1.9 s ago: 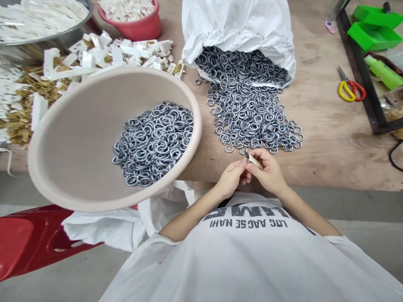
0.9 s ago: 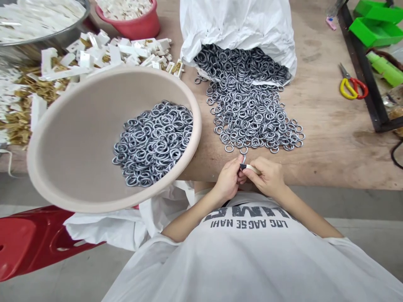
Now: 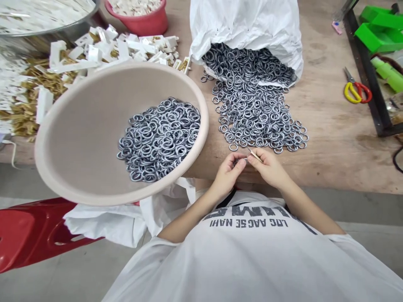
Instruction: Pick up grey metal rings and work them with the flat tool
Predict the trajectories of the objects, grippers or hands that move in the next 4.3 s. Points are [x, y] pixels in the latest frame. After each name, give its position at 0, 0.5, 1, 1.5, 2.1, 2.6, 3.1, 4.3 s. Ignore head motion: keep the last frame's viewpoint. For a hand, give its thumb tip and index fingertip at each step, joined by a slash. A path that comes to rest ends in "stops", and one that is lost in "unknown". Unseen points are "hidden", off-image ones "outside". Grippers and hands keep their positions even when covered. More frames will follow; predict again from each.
flat blade tool with pale handle: [254, 155] [256, 156] [250, 167] [263, 145] [267, 148] [260, 160] [263, 159] [252, 167]
grey metal ring: [244, 159] [247, 164] [244, 163] [245, 170] hidden hidden hidden hidden
grey metal ring: hidden hidden hidden hidden [257, 151] [250, 157] [252, 160] [246, 161]
left hand: [244, 160]/[243, 160] [246, 157]/[245, 171] [244, 155]/[241, 167] [246, 165]/[246, 178] [249, 159]/[248, 160] [248, 154]/[248, 163] [252, 157]/[252, 165] [247, 156]/[243, 166]
right hand: [248, 156]/[248, 160] [251, 160]/[250, 159] [245, 172]/[251, 175] [257, 148]/[260, 144] [259, 149]/[257, 151] [248, 164]/[254, 165] [250, 164]/[250, 156] [246, 172]/[253, 176]

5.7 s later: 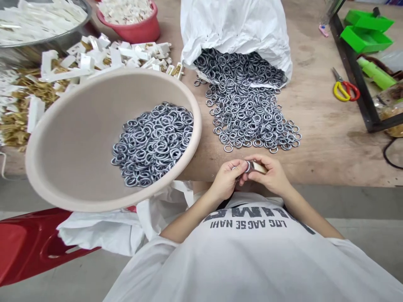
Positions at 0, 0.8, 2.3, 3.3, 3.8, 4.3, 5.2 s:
flat blade tool with pale handle: [257, 167] [264, 156] [254, 163] [254, 164] [254, 165] [256, 168] [259, 160]
grey metal ring: [247, 167] [235, 162] hidden hidden hidden hidden hidden
left hand: [248, 164]/[248, 172] [243, 161]/[245, 158] [245, 159]/[243, 171] stops
right hand: [249, 172]/[249, 160] [259, 160]/[259, 155] [244, 168]/[249, 166] [246, 169]/[248, 162] [246, 171]/[248, 164] [247, 173]/[250, 167] [250, 164]/[250, 165]

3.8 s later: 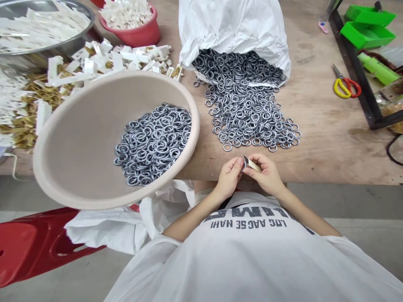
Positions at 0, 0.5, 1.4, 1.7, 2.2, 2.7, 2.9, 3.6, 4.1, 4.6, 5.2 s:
flat blade tool with pale handle: [252, 164] [253, 167] [256, 159] [245, 168] [245, 153] [242, 146] [239, 153] [247, 152] [241, 164] [261, 129] [253, 151]
grey metal ring: [244, 164] [245, 166] [242, 166] [240, 163] [234, 170] hidden hidden hidden hidden hidden hidden
grey metal ring: [227, 148] [227, 148] [227, 148] [227, 148] [227, 148] [233, 149] [228, 156] [236, 161] [236, 160] [233, 165] hidden
left hand: [243, 159]/[241, 170] [244, 161]/[242, 172] [241, 158]/[240, 171] [239, 156]/[239, 167] [232, 162]/[236, 173] [220, 157]/[223, 160] [229, 155]/[231, 160] [236, 153]/[234, 166] [236, 155]/[235, 167] [230, 157]/[233, 165] [240, 151]/[241, 156]
right hand: [244, 170]/[246, 163] [245, 171]/[248, 166] [247, 163]/[248, 163] [241, 173]/[246, 176] [240, 155]/[240, 153] [233, 149]/[236, 155] [232, 155]/[234, 160] [242, 157]/[242, 158] [239, 164]/[242, 169] [256, 133]/[260, 124] [243, 156]/[247, 155]

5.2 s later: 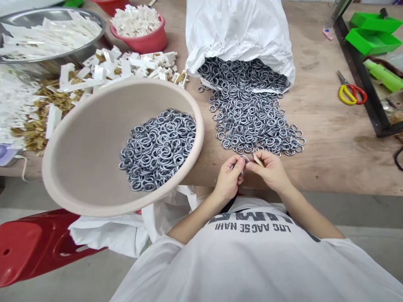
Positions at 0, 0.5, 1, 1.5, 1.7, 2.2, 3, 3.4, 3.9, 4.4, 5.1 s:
flat blade tool with pale handle: [257, 159] [252, 166] [250, 172] [263, 152] [271, 143] [265, 141] [256, 163] [252, 168] [257, 166] stops
grey metal ring: [244, 159] [245, 166] [244, 168] [248, 183] [243, 175] hidden hidden hidden hidden hidden hidden
grey metal ring: hidden hidden hidden hidden hidden hidden [245, 161] [244, 167] [248, 169] stops
left hand: [244, 159]/[244, 163] [246, 163]/[244, 175] [244, 162]/[241, 173] [248, 170]/[244, 185] [244, 168]/[241, 178] [240, 166]/[234, 174] [245, 162]/[244, 167] [242, 163]/[245, 172] [248, 167]/[252, 168] [247, 166]/[251, 170] [247, 164]/[253, 166]
right hand: [247, 164]/[250, 163] [245, 173]/[247, 164] [247, 176]/[252, 181] [259, 153]/[259, 162] [263, 145]/[267, 143] [264, 142]/[266, 140] [248, 166]/[248, 166] [244, 175]/[241, 163] [248, 169]/[247, 168] [248, 171]/[247, 168] [249, 167]/[247, 167]

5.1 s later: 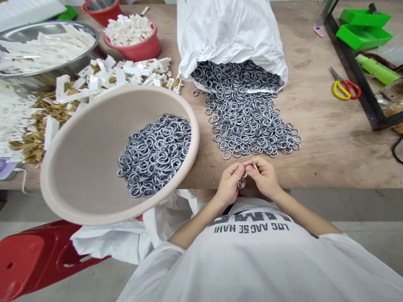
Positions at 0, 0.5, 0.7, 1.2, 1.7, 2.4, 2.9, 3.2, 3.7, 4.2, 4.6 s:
flat blade tool with pale handle: [255, 166] [255, 167] [255, 167] [256, 165] [254, 162] [249, 174] [242, 155] [239, 156] [257, 160] [256, 163] [259, 168]
grey metal ring: [244, 173] [244, 174] [244, 174] [246, 173] [246, 174] [243, 170] [227, 174] [220, 181] hidden hidden hidden
grey metal ring: [237, 154] [237, 154] [237, 154] [237, 154] [237, 154] [237, 154] [240, 157] [242, 160] [246, 164] [250, 166] [247, 171]
left hand: [244, 165]/[250, 166] [244, 166]/[245, 174] [244, 166]/[244, 175] [245, 167]/[244, 178] [246, 165]/[246, 174] [241, 163]/[243, 172] [226, 167]/[224, 178] [223, 171]/[219, 173] [246, 165]/[245, 166] [253, 168]/[252, 172] [248, 168]/[248, 177]
right hand: [245, 167]/[244, 167] [246, 167]/[244, 168] [246, 167]/[245, 168] [249, 165]/[247, 170] [246, 167]/[248, 168] [246, 180]/[250, 182] [240, 159]/[242, 156] [241, 158]/[241, 156] [250, 162]/[251, 166] [248, 165]/[250, 168] [255, 171]/[256, 173]

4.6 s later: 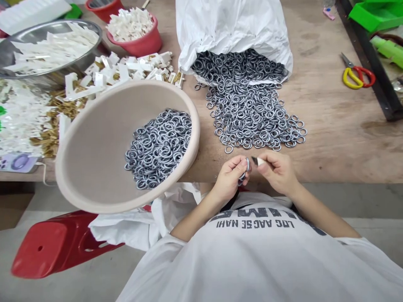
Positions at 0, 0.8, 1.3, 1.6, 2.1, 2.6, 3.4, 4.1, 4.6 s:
flat blade tool with pale handle: [259, 161] [231, 153] [244, 149] [255, 149] [257, 157] [252, 161] [248, 169] [252, 166] [251, 167]
grey metal ring: [247, 164] [228, 171] hidden hidden hidden hidden hidden hidden hidden
grey metal ring: [229, 149] [232, 154] [234, 157] [243, 156] [247, 159] [242, 164] [243, 164] [242, 168] [242, 168]
left hand: [248, 161]/[248, 170] [230, 168]/[231, 173] [226, 160]/[224, 163] [244, 158]/[241, 158] [249, 161]/[249, 161] [248, 166]/[242, 166] [245, 164]/[239, 164] [245, 168]/[239, 167] [246, 169]/[240, 167]
right hand: [255, 163]/[257, 166] [229, 156]/[232, 152] [235, 152]/[237, 156] [245, 150]/[247, 155] [248, 162]/[246, 160] [242, 165]/[243, 164] [245, 174]/[250, 173] stops

